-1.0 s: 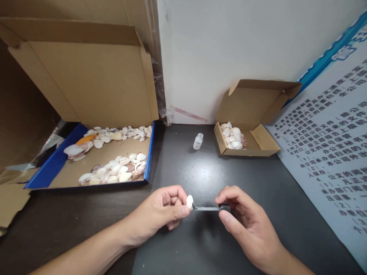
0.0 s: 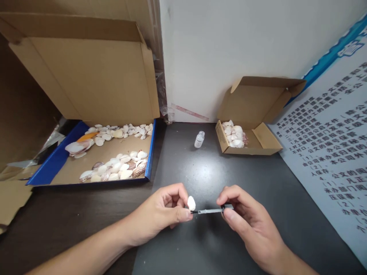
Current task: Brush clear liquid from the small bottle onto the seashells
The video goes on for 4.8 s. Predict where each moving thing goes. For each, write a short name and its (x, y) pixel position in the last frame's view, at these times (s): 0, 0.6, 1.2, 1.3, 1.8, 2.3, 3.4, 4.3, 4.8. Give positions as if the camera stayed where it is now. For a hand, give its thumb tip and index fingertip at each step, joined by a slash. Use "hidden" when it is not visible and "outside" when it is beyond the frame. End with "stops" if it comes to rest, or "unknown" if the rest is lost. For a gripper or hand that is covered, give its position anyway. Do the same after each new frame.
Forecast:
brush applicator with black cap: (212, 210) (211, 206) (218, 180) (225, 161) (212, 127) (209, 127) (211, 123) (210, 124) (219, 157)
left hand: (197, 215)/(183, 211) (198, 216)/(184, 210) (198, 215)/(185, 210) (198, 217)/(185, 211) (199, 221)/(186, 214) (198, 220)/(186, 214) (197, 219)/(186, 213) (198, 220)/(187, 214) (193, 207)/(185, 203)
right hand: (221, 206)/(217, 208) (220, 207)/(217, 206) (226, 185)/(227, 181) (230, 164)/(231, 159) (213, 127)/(212, 123) (210, 125)/(208, 121) (212, 118)/(209, 119) (210, 120)/(207, 121) (227, 151)/(221, 148)

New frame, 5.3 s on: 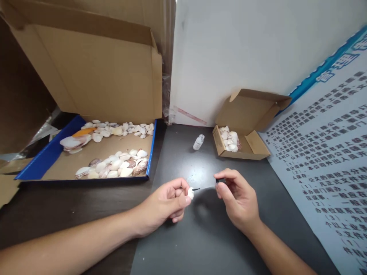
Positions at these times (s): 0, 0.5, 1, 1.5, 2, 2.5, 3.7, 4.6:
brush applicator with black cap: (210, 185) (213, 195) (208, 201) (209, 193) (213, 191) (208, 195) (214, 197) (212, 196)
left hand: (195, 197)/(187, 197) (192, 191)/(187, 196) (192, 192)/(186, 193) (193, 197)/(186, 196) (190, 191)/(188, 198) (187, 191)/(187, 196) (191, 192)/(187, 195) (190, 193)/(186, 195)
right hand: (219, 184)/(215, 180) (217, 199)/(214, 192) (212, 206)/(208, 202) (214, 198)/(211, 193) (218, 196)/(215, 190) (215, 197)/(214, 194) (222, 200)/(220, 198) (218, 200)/(218, 198)

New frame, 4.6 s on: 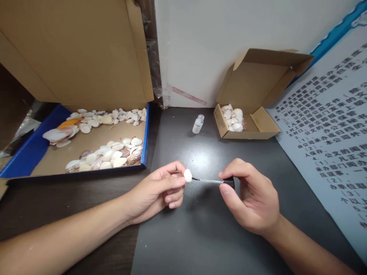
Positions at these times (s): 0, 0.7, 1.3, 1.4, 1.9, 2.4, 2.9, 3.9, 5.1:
brush applicator with black cap: (214, 181) (213, 183) (213, 183) (214, 181) (213, 178) (213, 176) (211, 166) (214, 104) (209, 111)
right hand: (221, 184)/(221, 183) (220, 184)/(221, 183) (221, 184)/(221, 181) (222, 182)/(221, 179) (221, 181)/(219, 177) (220, 178)/(218, 176) (220, 168)/(219, 163) (217, 104)/(214, 99) (211, 108)/(209, 108)

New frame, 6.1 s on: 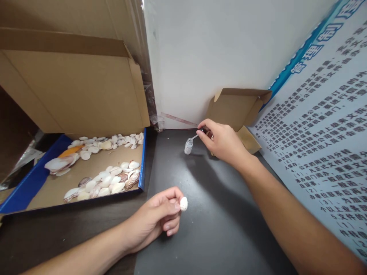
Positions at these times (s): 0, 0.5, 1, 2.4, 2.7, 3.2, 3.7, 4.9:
small white seashell: (183, 203) (183, 204) (184, 205) (180, 193) (180, 194) (181, 195) (181, 196) (176, 199)
brush applicator with black cap: (198, 134) (197, 135) (200, 133) (197, 205) (204, 198) (201, 202) (201, 201) (198, 199)
left hand: (184, 205)/(182, 209) (184, 205)/(181, 211) (185, 206)/(181, 210) (181, 197)/(174, 200) (181, 198)/(174, 201) (182, 198)/(176, 202) (182, 196)/(179, 202) (176, 202)/(174, 204)
right hand: (199, 133)/(198, 132) (196, 135)/(195, 134) (201, 130)/(200, 131) (205, 207)/(202, 203) (210, 203)/(210, 200) (205, 205)/(205, 204) (205, 206)/(205, 204) (207, 202)/(205, 202)

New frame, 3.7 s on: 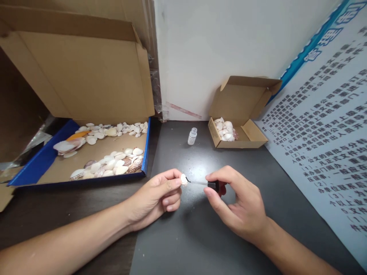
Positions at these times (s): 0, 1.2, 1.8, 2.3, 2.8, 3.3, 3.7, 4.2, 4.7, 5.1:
brush applicator with black cap: (204, 183) (201, 181) (195, 188) (203, 186) (200, 185) stops
left hand: (184, 179)/(181, 185) (178, 184)/(176, 185) (177, 185)/(175, 185) (178, 184)/(177, 184) (180, 184)/(177, 184) (182, 183)/(178, 183) stops

